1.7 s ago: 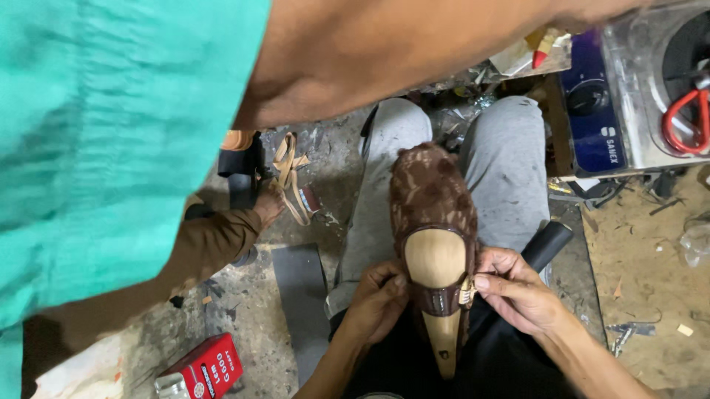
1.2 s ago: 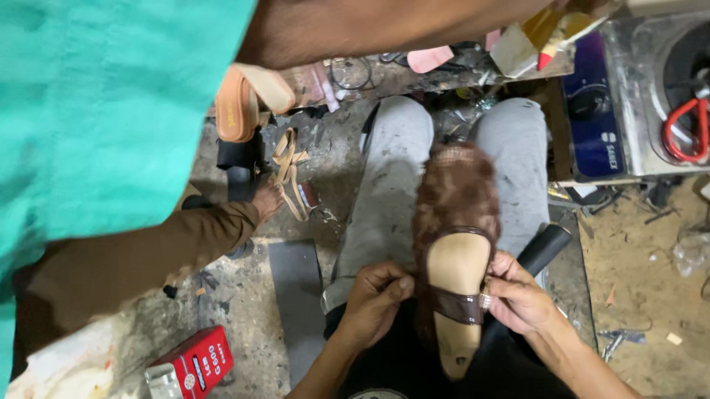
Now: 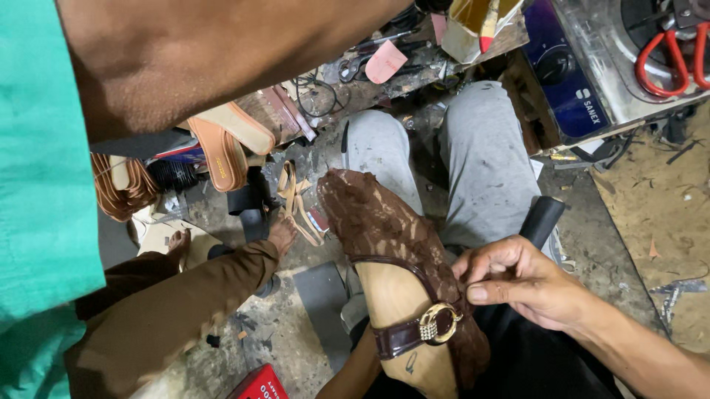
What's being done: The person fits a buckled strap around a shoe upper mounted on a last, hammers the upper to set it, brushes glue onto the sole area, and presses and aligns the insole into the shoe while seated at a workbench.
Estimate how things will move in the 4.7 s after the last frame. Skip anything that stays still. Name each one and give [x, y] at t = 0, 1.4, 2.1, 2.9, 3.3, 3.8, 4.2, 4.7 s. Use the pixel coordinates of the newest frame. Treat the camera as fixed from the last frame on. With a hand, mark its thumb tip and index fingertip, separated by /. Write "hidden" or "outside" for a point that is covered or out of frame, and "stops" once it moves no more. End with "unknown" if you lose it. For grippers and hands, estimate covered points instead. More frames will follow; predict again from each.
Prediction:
brown lace shoe with buckled strap on a last: [402, 283] [485, 294] [448, 156] [440, 164] [440, 162] [439, 155] [441, 154] [435, 158]
left hand: [420, 274]/[441, 269] [448, 295]/[471, 277] [426, 177]/[419, 167] [432, 192]/[421, 180] [432, 189]/[420, 179] [429, 180]/[419, 173] [430, 176]/[414, 156] [429, 176]/[392, 142]
right hand: [477, 294]/[474, 285] [507, 257]/[496, 190] [431, 185]/[431, 151] [436, 165]/[424, 157] [444, 171]/[426, 160] [449, 172]/[419, 153] [455, 172]/[431, 150] [441, 167]/[429, 148]

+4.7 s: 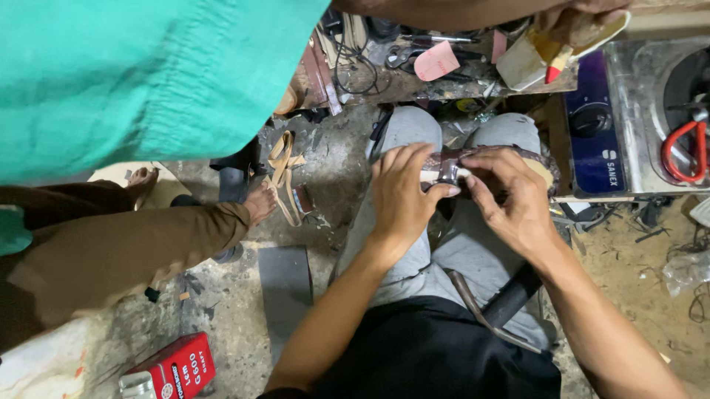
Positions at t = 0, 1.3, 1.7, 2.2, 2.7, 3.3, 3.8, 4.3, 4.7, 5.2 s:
brown lace shoe with buckled strap on a last: [468, 172] [465, 179] [469, 177] [469, 179] [470, 175] [472, 171] [473, 169] [478, 183] [488, 178] [464, 166]
cobbler's hammer with black handle: [509, 297] [509, 297] [509, 297] [509, 297] [512, 315] [485, 204] [496, 208] [519, 284] [544, 326] [544, 326]
left hand: [455, 188]/[430, 142] [446, 199]/[440, 149] [454, 188]/[440, 152] [451, 192]/[439, 153] [449, 189]/[427, 141] [438, 177]/[418, 126] [407, 143]/[414, 138] [435, 183]/[434, 164] [500, 188]/[491, 136] [437, 150]/[444, 130]
right hand: [472, 183]/[467, 161] [451, 166]/[453, 154] [445, 170]/[448, 149] [440, 177]/[433, 127] [546, 310]/[516, 274] [472, 217]/[483, 202] [478, 229]/[493, 216] [523, 279]/[519, 261] [558, 250]/[550, 240] [506, 226]/[476, 204]

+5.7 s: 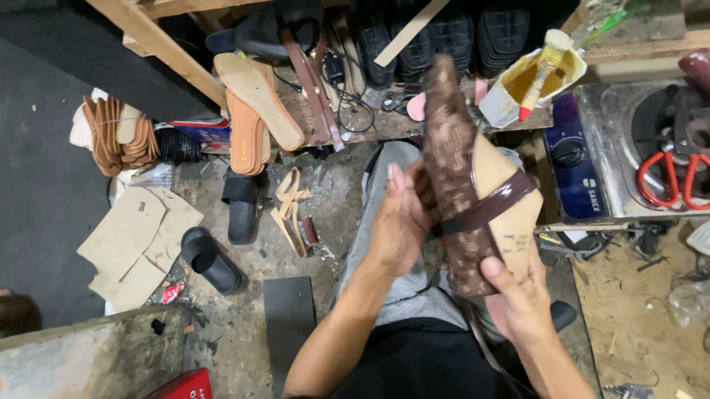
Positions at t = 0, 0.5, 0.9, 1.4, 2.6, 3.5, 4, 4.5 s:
brown lace shoe with buckled strap on a last: [475, 188] [418, 193] [421, 198] [449, 228] [422, 250] [457, 195] [459, 178] [461, 179]
left hand: [393, 168]/[440, 151] [363, 168]/[450, 164] [364, 170]/[459, 167] [402, 192]/[429, 174] [421, 231]/[414, 200] [402, 200]/[392, 180] [406, 157]/[397, 144] [423, 177]/[399, 147]
right hand: [482, 266]/[490, 214] [437, 303]/[482, 209] [423, 300]/[491, 218] [509, 268]/[444, 258] [457, 266]/[457, 229] [515, 232]/[544, 209] [509, 230]/[545, 206] [507, 229]/[545, 204]

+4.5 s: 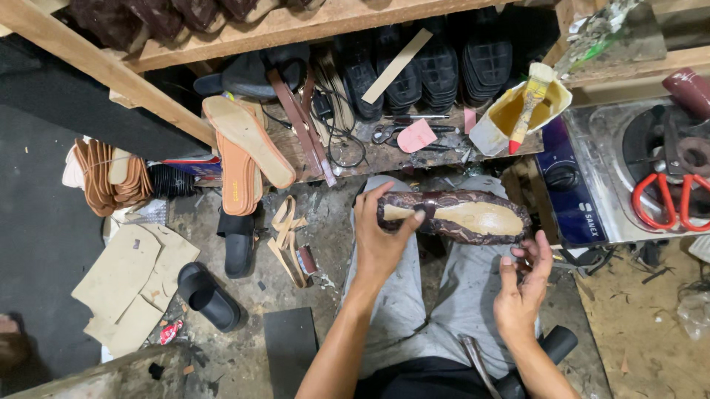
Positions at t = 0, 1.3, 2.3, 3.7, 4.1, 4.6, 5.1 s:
cobbler's hammer with black handle: [524, 371] [524, 371] [545, 314] [520, 371] stops
left hand: [416, 215]/[390, 186] [417, 207]/[393, 193] [382, 177]/[396, 181] [375, 193]/[397, 190] stops
right hand: [506, 259]/[542, 233] [505, 259]/[539, 233] [498, 313]/[509, 290] [553, 278]/[545, 281] [510, 243]/[521, 223] [469, 245]/[518, 198] [467, 246]/[517, 197]

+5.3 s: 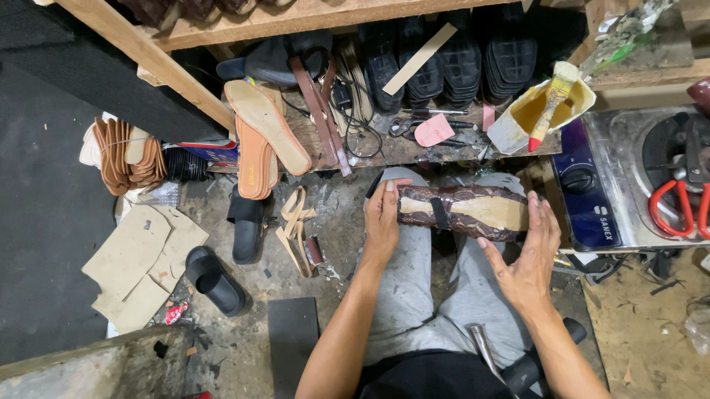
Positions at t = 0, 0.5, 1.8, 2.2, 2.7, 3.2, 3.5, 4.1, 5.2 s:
left hand: [390, 183]/[410, 183] [391, 183]/[411, 184] [391, 182]/[410, 183] [390, 181]/[411, 182] [391, 181]/[410, 182] [389, 182]/[410, 181] [391, 200]/[407, 183] [413, 208]/[406, 177] [414, 196]/[410, 180]

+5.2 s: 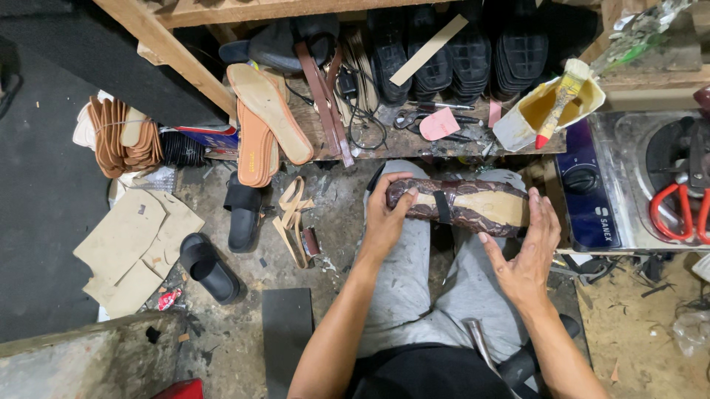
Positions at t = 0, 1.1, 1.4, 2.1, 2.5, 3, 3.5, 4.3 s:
long flat beige strip: [428, 50] [428, 50] [428, 50] [428, 50] [428, 50] [428, 50] [428, 48] [460, 133]
left hand: [414, 192]/[411, 176] [417, 221]/[405, 181] [416, 222]/[404, 181] [366, 189]/[383, 172] [340, 141]/[335, 132] [394, 81]/[390, 72] [405, 80]/[393, 62] [392, 163]/[399, 155]
right hand: [481, 237]/[535, 193] [488, 241]/[549, 202] [542, 234]/[586, 210] [552, 229]/[584, 207] [557, 228]/[586, 205] [556, 228]/[582, 205] [555, 226]/[581, 204] [568, 235]/[615, 204]

